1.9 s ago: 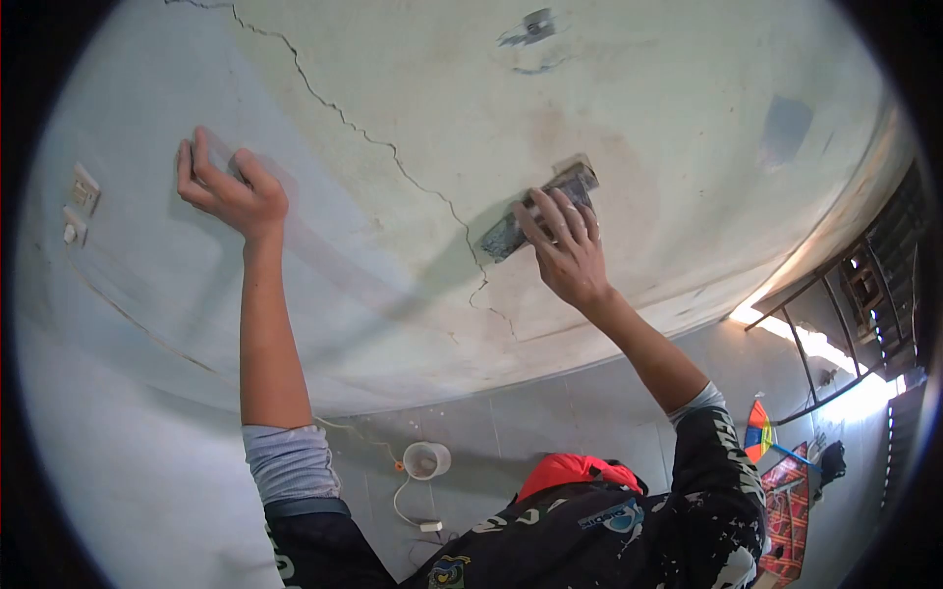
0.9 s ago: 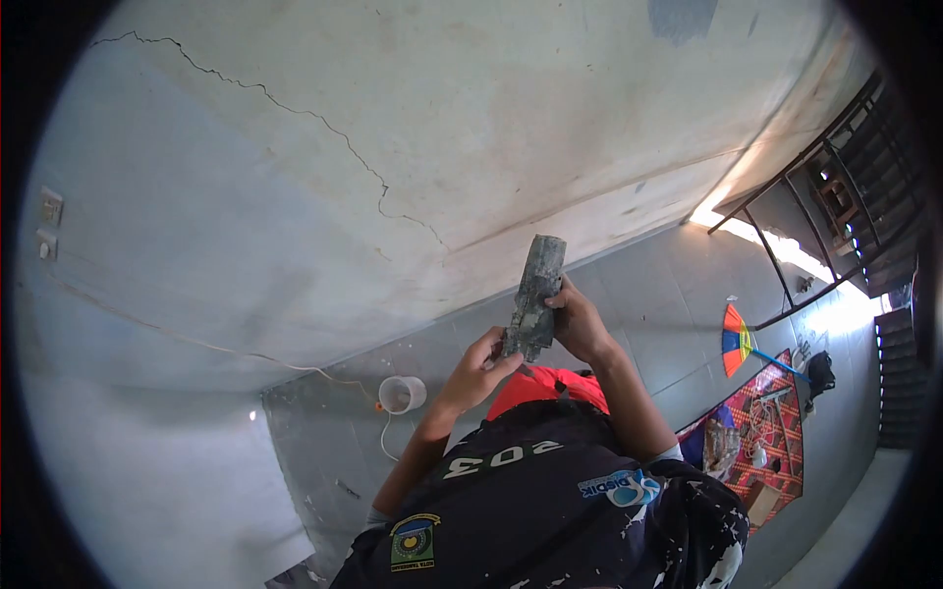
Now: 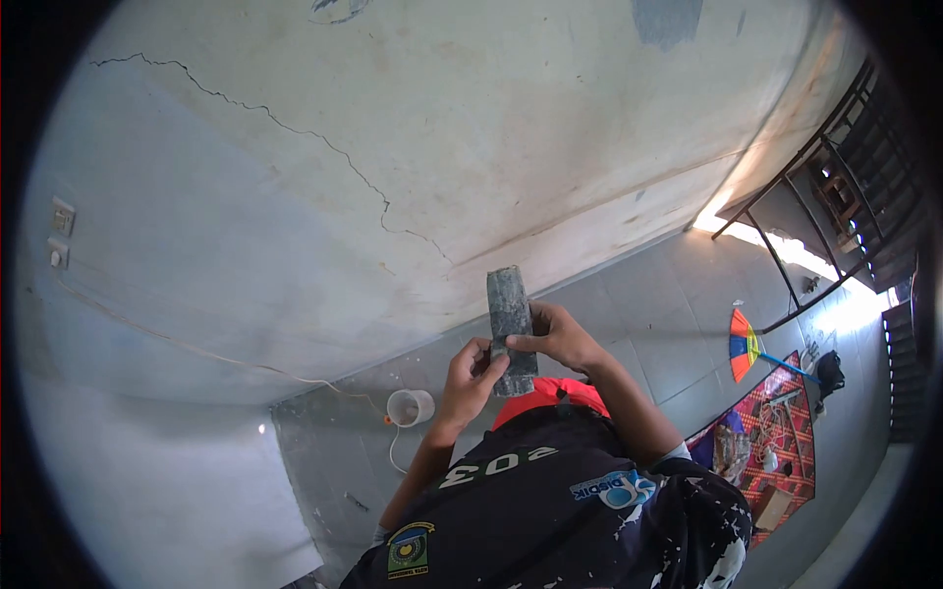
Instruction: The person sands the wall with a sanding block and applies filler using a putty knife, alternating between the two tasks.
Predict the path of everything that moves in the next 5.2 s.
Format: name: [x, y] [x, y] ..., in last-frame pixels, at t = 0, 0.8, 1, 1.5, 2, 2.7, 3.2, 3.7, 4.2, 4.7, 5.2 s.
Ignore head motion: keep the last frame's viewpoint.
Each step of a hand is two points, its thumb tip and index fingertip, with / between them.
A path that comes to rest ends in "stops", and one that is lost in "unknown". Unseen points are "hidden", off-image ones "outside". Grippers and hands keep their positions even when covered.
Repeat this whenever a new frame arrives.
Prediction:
gray sanding block: [511, 330] [516, 333] [519, 325] [514, 320] [483, 359] [279, 43] [309, 31] [300, 44] [305, 65] [321, 83] [419, 79]
left hand: [504, 354]/[501, 350] [505, 361]/[535, 353] [484, 341]/[509, 337] [496, 343]/[498, 350] [477, 343]/[477, 345] [177, 50]/[140, 41] [181, 53]/[142, 39] [180, 56]/[142, 42] [181, 55]/[143, 39] [185, 49]/[149, 35] [183, 46]/[153, 31]
right hand: [507, 338]/[504, 320] [520, 330]/[513, 322] [521, 320]/[518, 311] [524, 317]/[539, 291] [511, 372]/[493, 338] [302, 87]/[275, 38] [310, 72]/[302, 21] [301, 81]/[296, 31] [310, 93]/[299, 47] [329, 110]/[317, 63] [402, 102]/[412, 56]

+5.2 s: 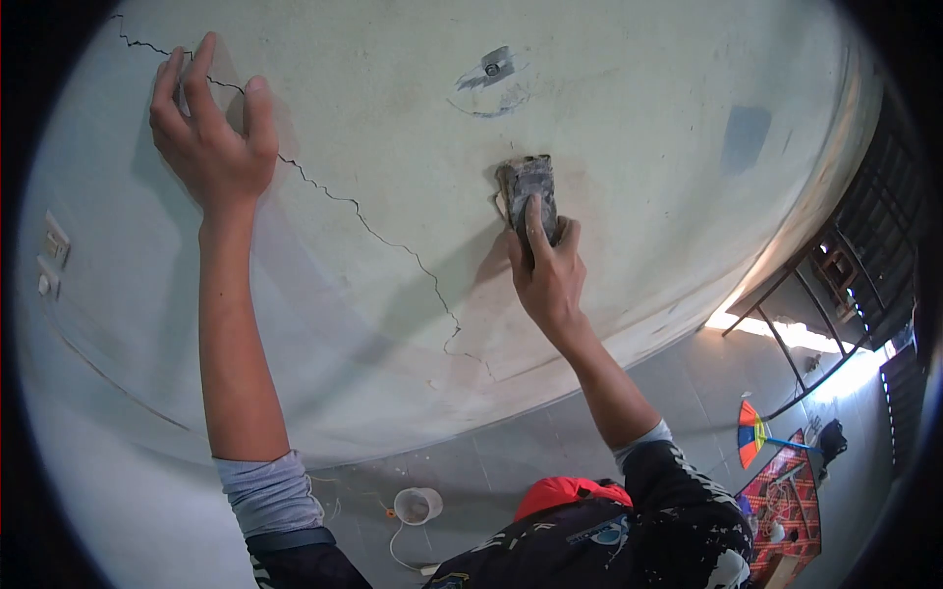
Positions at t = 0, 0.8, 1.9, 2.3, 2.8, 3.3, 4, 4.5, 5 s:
gray sanding block: [530, 206] [585, 32] [576, 31] [546, 65] [540, 83] [630, 46] [582, 111] [596, 97] [681, 79]
right hand: [505, 226]/[529, 178] [552, 74]/[590, 35] [542, 61]/[583, 22] [508, 99]/[550, 56] [500, 124]/[541, 78] [588, 82]/[628, 56] [565, 129]/[603, 100] [563, 128]/[600, 94] [653, 96]/[678, 81]

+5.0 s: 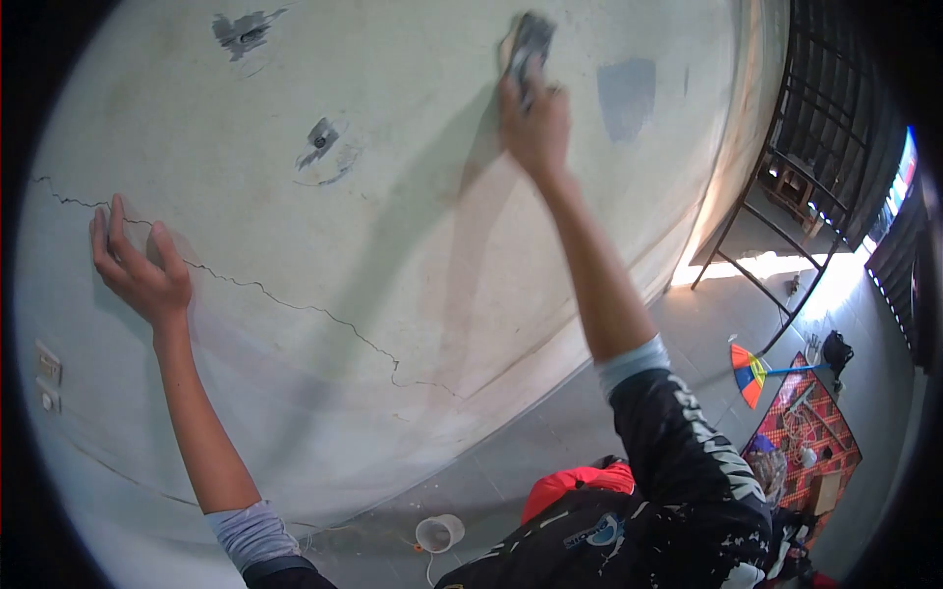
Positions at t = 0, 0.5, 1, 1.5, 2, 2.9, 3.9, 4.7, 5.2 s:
gray sanding block: [526, 60] [549, 67] [553, 52] [579, 51] [566, 52] [514, 217] [469, 128] [476, 253] [456, 178]
left hand: [155, 215]/[120, 189] [278, 204]/[222, 165] [319, 193]/[266, 151] [323, 192]/[271, 150] [320, 194]/[267, 155] [320, 196]/[269, 161] stops
right hand: [499, 90]/[527, 63] [527, 93]/[552, 67] [531, 82]/[554, 56] [559, 77]/[578, 55] [541, 64]/[549, 46] [496, 231]/[511, 197] [451, 176]/[467, 131] [459, 280]/[471, 241] [445, 216]/[460, 176]

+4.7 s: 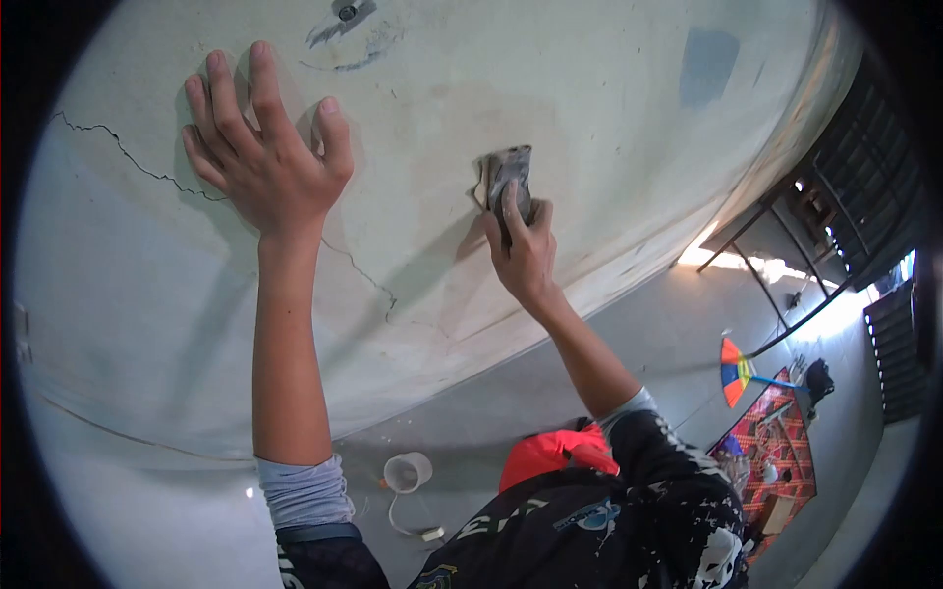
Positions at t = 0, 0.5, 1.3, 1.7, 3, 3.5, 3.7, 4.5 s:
gray sanding block: [508, 191] [507, 100] [461, 223] [443, 171] [470, 270] [579, 407] [592, 390] [594, 153]
left hand: [333, 92]/[271, 41] [333, 96]/[272, 44] [336, 96]/[272, 45] [314, 108]/[258, 53] [225, 161]/[195, 111] [253, 186]/[217, 143] [396, 354]/[370, 324] [368, 380]/[344, 365]
right hand: [483, 219]/[506, 177] [485, 141]/[513, 99] [443, 238]/[457, 200] [429, 208]/[441, 161] [469, 288]/[471, 259] [586, 397]/[578, 403] [596, 383]/[588, 384] [574, 187]/[601, 147]

